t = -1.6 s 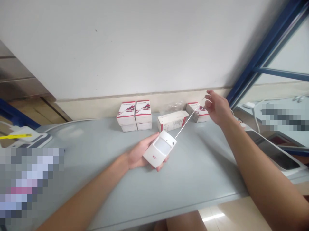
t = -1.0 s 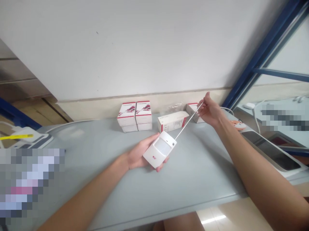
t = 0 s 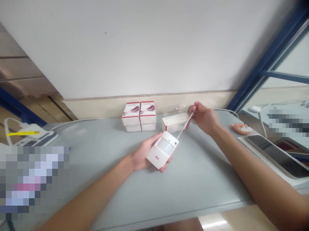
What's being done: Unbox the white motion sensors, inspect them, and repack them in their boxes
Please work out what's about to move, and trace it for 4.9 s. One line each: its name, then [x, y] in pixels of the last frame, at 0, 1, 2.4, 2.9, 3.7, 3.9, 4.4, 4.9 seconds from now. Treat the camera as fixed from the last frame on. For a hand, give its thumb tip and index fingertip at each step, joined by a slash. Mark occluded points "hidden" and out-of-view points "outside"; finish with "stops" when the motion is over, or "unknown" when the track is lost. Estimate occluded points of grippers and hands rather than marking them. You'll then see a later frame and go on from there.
white motion sensor with antenna: [163, 150] [159, 147] [155, 142] [156, 137] stops
left hand: [162, 133]/[172, 152] [157, 130]/[168, 147] [151, 130]/[163, 138] [152, 130]/[163, 133] [152, 125]/[164, 128] [152, 125]/[164, 128] [154, 127]/[164, 130] [155, 128]/[164, 131]
right hand: [195, 103]/[196, 105] [178, 112]/[178, 120] [166, 124]/[157, 125] [165, 125]/[160, 122] [165, 126]/[160, 121] [165, 127]/[159, 120] [174, 106]/[171, 106] [182, 111]/[171, 106]

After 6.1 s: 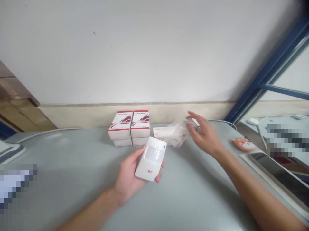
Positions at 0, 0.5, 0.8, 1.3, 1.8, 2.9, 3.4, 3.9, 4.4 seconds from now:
white motion sensor with antenna: [152, 158] [153, 161] [157, 162] [152, 157] [152, 155] [148, 153] [157, 160] [165, 167] [159, 162]
clear plastic bag: [178, 133] [178, 134] [181, 139] [175, 155] [176, 157] [171, 162] [176, 149] [181, 141] [184, 136]
left hand: [146, 147]/[161, 151] [149, 147]/[162, 155] [152, 150]/[165, 163] [147, 145]/[160, 151] [146, 144]/[160, 146] [143, 143]/[157, 145] [157, 153]/[159, 148] [168, 169]/[170, 152] [162, 160]/[164, 144]
right hand: [189, 125]/[188, 112] [190, 123]/[188, 122] [192, 123]/[190, 119] [172, 147]/[166, 141] [175, 144]/[168, 141] [172, 181]/[167, 165] [176, 150]/[173, 144] [178, 146]/[172, 142] [172, 154]/[164, 156]

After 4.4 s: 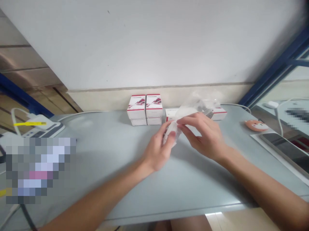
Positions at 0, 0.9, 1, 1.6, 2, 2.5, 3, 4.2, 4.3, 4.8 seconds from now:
white motion sensor with antenna: [171, 133] [169, 129] [170, 128] [170, 126] [171, 126] [173, 123] [174, 125] [174, 126] [174, 126] [171, 126]
clear plastic bag: [196, 109] [168, 106] [168, 105] [170, 105] [173, 111] [175, 115] [174, 118] [174, 123] [174, 123] [171, 125]
left hand: [175, 131]/[175, 120] [163, 122]/[167, 122] [163, 122]/[167, 120] [165, 123]/[166, 119] [166, 127]/[166, 120] [171, 131]/[167, 119] [173, 138]/[167, 124] [174, 137]/[171, 125] [174, 138]/[171, 126] [177, 136]/[168, 117]
right hand: [183, 125]/[178, 125] [182, 114]/[182, 112] [178, 117]/[174, 117] [179, 122]/[177, 120] [178, 133]/[174, 126] [177, 136]/[171, 127] [177, 137]/[173, 136] [178, 134]/[181, 135] [178, 135]/[180, 135] [174, 140]/[176, 137]

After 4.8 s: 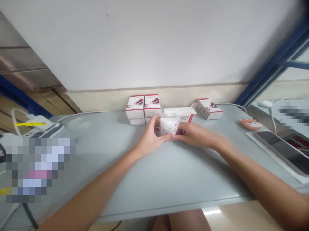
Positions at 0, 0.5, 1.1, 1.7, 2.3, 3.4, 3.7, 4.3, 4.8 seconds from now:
white motion sensor with antenna: [169, 126] [169, 127] [156, 118] [157, 117] [158, 117] [165, 122] [167, 126] [171, 119] [161, 129]
clear plastic bag: [169, 124] [169, 126] [159, 120] [159, 118] [161, 118] [168, 121] [168, 125] [171, 119] [163, 130]
left hand: [175, 134]/[165, 117] [175, 136]/[170, 123] [156, 113]/[156, 109] [156, 114]/[156, 110] [157, 114]/[154, 106] [167, 128]/[160, 119] [163, 118]/[164, 126] [169, 125]/[167, 121] [157, 117]/[156, 132]
right hand: [172, 139]/[174, 136] [173, 141]/[170, 135] [178, 116]/[174, 110] [167, 130]/[171, 132] [175, 121]/[177, 112] [181, 118]/[187, 119] [180, 119]/[183, 123] [185, 115]/[188, 118] [175, 130]/[179, 130]

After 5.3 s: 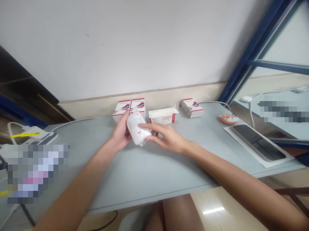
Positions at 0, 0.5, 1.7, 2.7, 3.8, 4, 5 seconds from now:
white motion sensor with antenna: [138, 129] [170, 95] [158, 108] hidden hidden hidden hidden
clear plastic bag: [139, 130] [170, 95] [158, 106] hidden hidden hidden hidden
red and white detector box: [163, 116] [162, 117] [154, 132] [152, 131] [153, 131] [153, 131] [121, 103]
left hand: [132, 109]/[137, 118] [155, 93]/[156, 96] [152, 131]/[146, 117] [148, 133]/[143, 114] [151, 135]/[145, 117] [151, 135]/[145, 117] unknown
right hand: [147, 140]/[139, 127] [168, 108]/[169, 92] [159, 120]/[160, 105] [156, 130]/[150, 122] [154, 126]/[153, 123] [155, 125]/[155, 125] [131, 115]/[119, 108]

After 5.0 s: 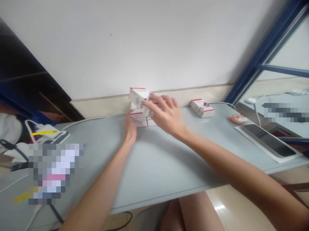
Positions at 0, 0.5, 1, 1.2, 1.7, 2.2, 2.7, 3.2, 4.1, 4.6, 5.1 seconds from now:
red and white detector box: [142, 101] [134, 100] [136, 102] stops
red and white detector box: [202, 108] [202, 108] [202, 108] [199, 107] [185, 105] [173, 115] [177, 121] [179, 124] [184, 131] [181, 132] [175, 128]
right hand: [152, 112]/[143, 105] [128, 111]/[127, 102] [166, 111]/[157, 104] [197, 106]/[199, 100] [191, 103]/[183, 106] [179, 116]/[169, 117] [181, 117]/[178, 115] [183, 124]/[176, 117] [183, 109]/[180, 114] [182, 112]/[179, 116] [180, 129]/[174, 126]

